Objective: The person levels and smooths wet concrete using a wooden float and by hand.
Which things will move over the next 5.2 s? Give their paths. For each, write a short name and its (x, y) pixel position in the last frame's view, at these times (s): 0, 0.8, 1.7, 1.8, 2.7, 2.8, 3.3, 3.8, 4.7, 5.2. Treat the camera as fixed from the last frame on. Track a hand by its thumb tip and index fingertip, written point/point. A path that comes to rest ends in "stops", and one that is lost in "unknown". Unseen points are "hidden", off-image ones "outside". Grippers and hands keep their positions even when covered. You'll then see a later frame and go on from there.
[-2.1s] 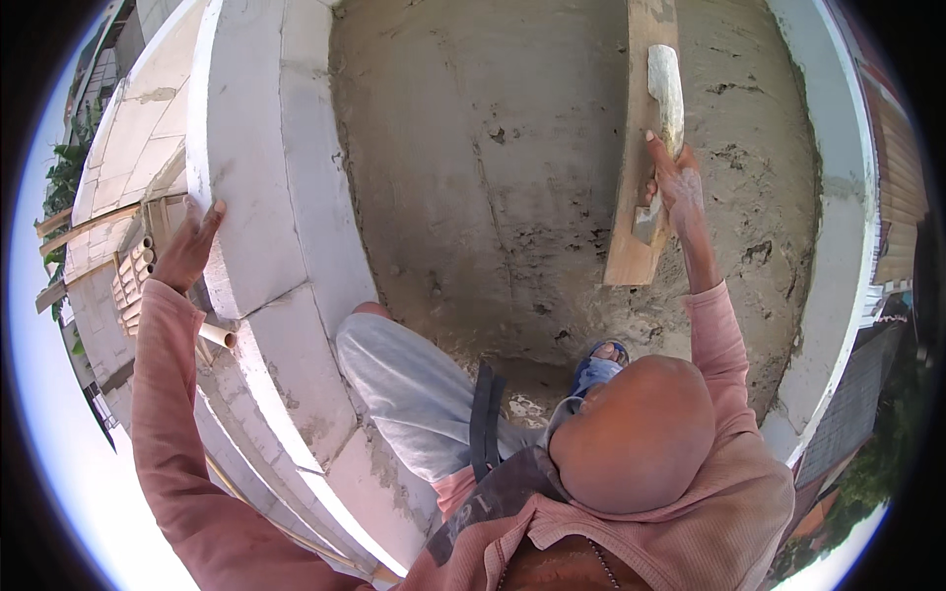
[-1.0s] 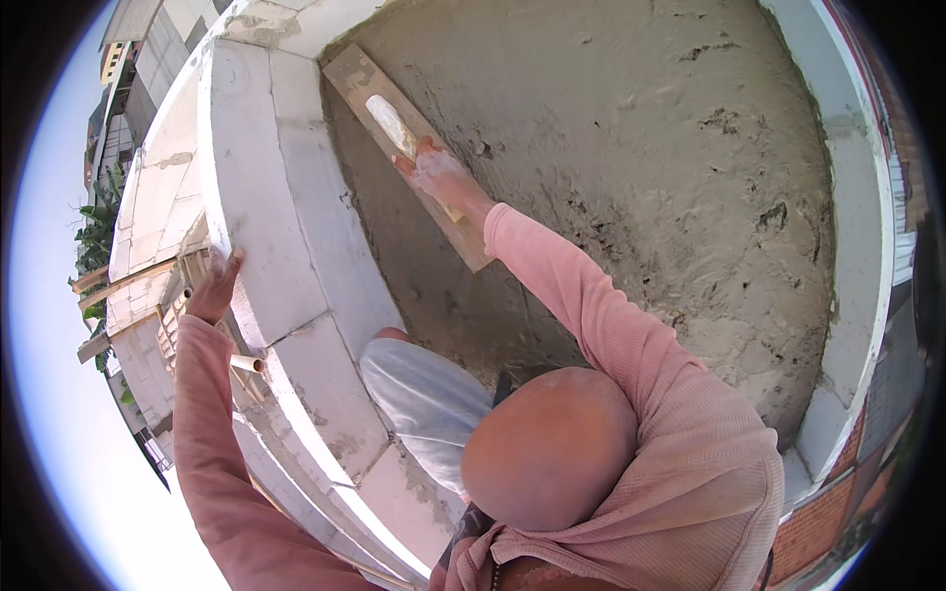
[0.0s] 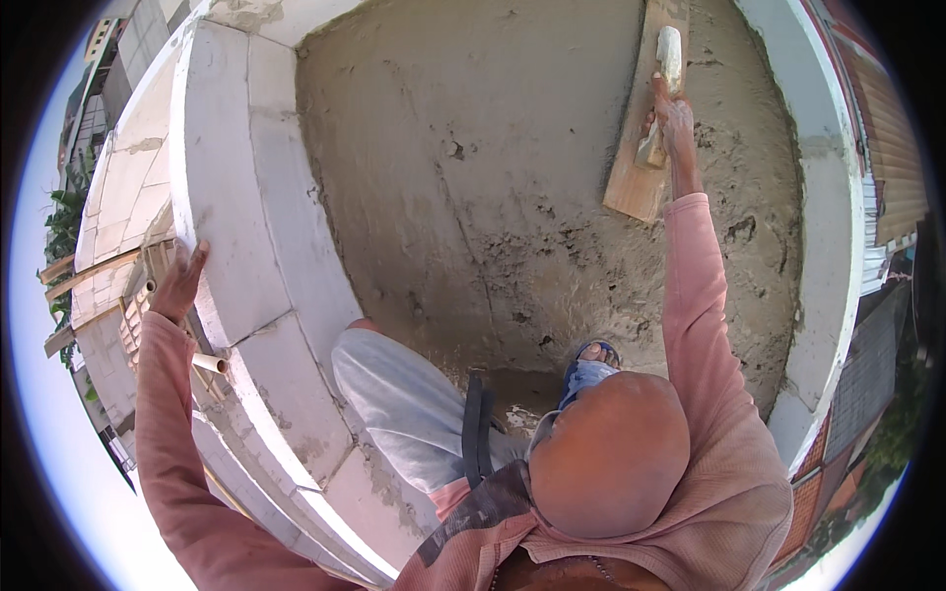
wooden float with white handle: (655, 89) (477, 189) (726, 111) (728, 89) (721, 75) (702, 66) (625, 79) (699, 68) (677, 70) (707, 53)
left hand: (204, 249)/(182, 240) (180, 265)/(183, 242) (192, 250)/(175, 241) (196, 251)/(183, 239) (195, 249)/(179, 240) (197, 249)/(180, 240) (194, 250)/(176, 240) (185, 261)/(174, 249) stops
right hand: (652, 72)/(654, 97) (482, 210)/(501, 195) (727, 105)/(725, 135) (729, 83)/(728, 114) (722, 73)/(725, 97) (698, 65)/(704, 87) (639, 88)/(648, 113) (701, 63)/(705, 94) (682, 64)/(693, 90) (707, 46)/(703, 68)

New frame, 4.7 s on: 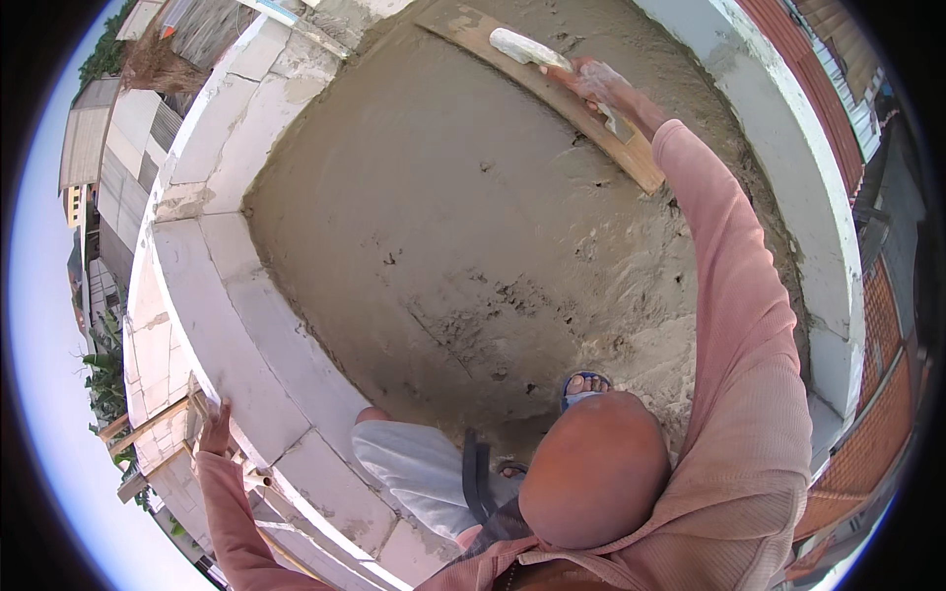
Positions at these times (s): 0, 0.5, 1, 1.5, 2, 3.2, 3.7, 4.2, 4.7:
wooden float with white handle: (547, 74) (566, 37) (665, 184) (718, 345) (636, 167) (700, 297) (711, 372) (665, 284) (664, 278)
left hand: (227, 409)/(209, 399) (231, 405)/(228, 386) (235, 382)/(219, 377) (232, 364)/(221, 351) (223, 379)/(224, 377) (222, 374)/(226, 372) (218, 371)/(227, 369) (222, 375)/(224, 372) (220, 383)/(215, 378)
right hand: (545, 67)/(576, 83) (559, 32)/(573, 54) (672, 201)/(678, 220) (714, 370)/(703, 378) (656, 184)/(659, 208) (707, 328)/(704, 340) (727, 397)/(702, 400) (676, 341)/(675, 346) (776, 225)/(778, 209)

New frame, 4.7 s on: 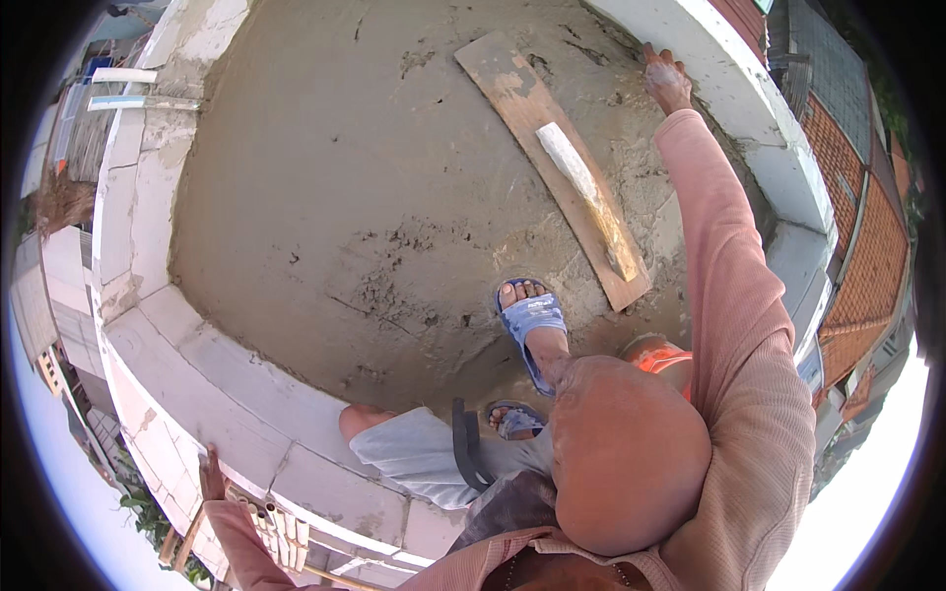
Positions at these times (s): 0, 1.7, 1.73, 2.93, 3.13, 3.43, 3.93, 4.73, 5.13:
wooden float with white handle: (562, 165) (563, 144) (564, 142) (204, 334) (204, 334) (204, 334) (568, 172) (434, 131) (410, 291)
left hand: (209, 442)/(209, 443) (212, 408)/(199, 415) (215, 405)/(198, 408) (184, 408)/(169, 420) (181, 405)/(168, 414) (180, 405)/(168, 414) (177, 395)/(162, 402) stops
right hand: (652, 68)/(649, 53) (634, 181)/(652, 167) (634, 182)/(653, 169) (188, 270)/(185, 267) (198, 257)/(195, 251) (226, 263)/(218, 247) (609, 177)/(635, 163) (470, 110)/(506, 99) (467, 267)/(474, 231)

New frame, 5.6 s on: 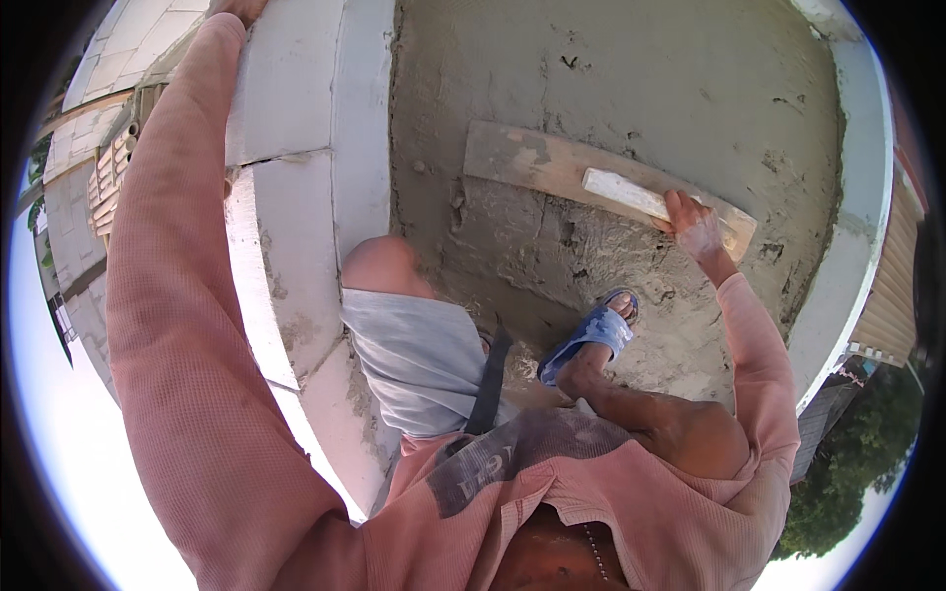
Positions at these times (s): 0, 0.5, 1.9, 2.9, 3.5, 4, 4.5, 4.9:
wooden float with white handle: (621, 183) (675, 104) (643, 72) (671, 101) stops
small gray stone: (418, 165) (418, 165) (418, 165) (418, 165) (418, 165) (515, 94) hidden hidden
right hand: (659, 217)/(677, 203) (691, 126)/(711, 117) (601, 68)/(605, 55) outside (448, 190)/(446, 175) (508, 94)/(523, 94) unknown

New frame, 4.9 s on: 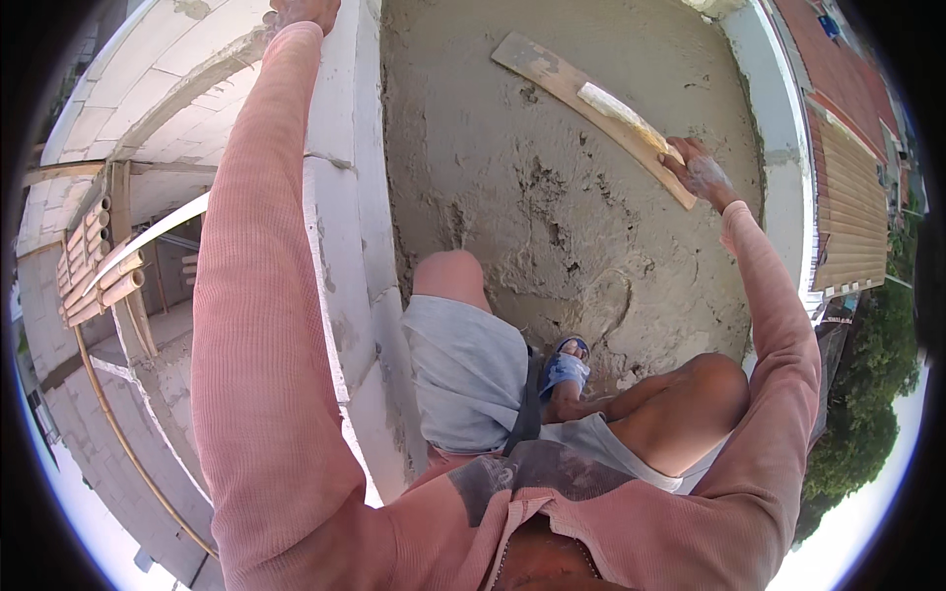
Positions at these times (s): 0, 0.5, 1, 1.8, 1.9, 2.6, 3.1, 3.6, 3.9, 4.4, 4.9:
wooden float with white handle: (606, 108) (618, 119) (414, 186) (495, 101) (528, 116) (427, 57) (587, 84) (549, 53) (461, 90) (491, 69) (597, 66)
right hand: (666, 160)/(675, 146) (628, 139)/(641, 136) (405, 204)/(415, 210) (485, 97)/(496, 110) (524, 115)/(527, 131) (420, 51)/(436, 62) (576, 72)/(576, 90) (543, 43)/(546, 65) (457, 82)/(472, 100) (489, 64)/(495, 83) (589, 55)/(587, 77)

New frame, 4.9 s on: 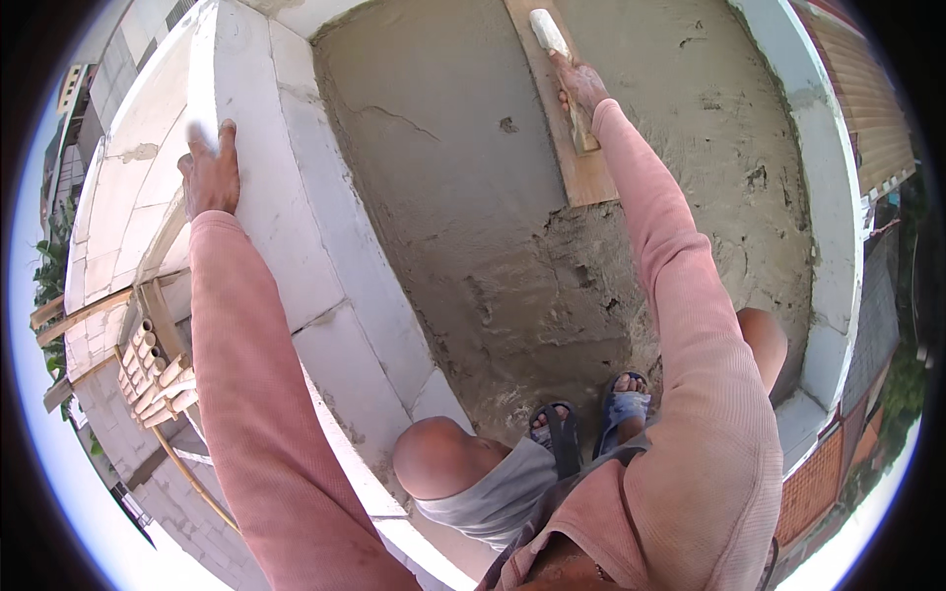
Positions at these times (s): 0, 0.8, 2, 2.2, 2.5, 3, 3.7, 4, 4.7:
wooden float with white handle: (563, 62) (580, 96) (576, 200) stops
left hand: (225, 123)/(186, 132) (221, 122)/(183, 130) (235, 113)/(194, 118) (231, 115)/(191, 122) (230, 127)/(188, 136) (216, 141)/(177, 151) (216, 144)/(176, 161) (224, 134)/(185, 148) (225, 142)/(177, 155)
right hand: (549, 52)/(558, 77) (581, 87)/(594, 103) (675, 165)/(680, 141) (671, 123)/(675, 114) (534, 62)/(525, 61) (503, 67)/(500, 61) outside outside outside

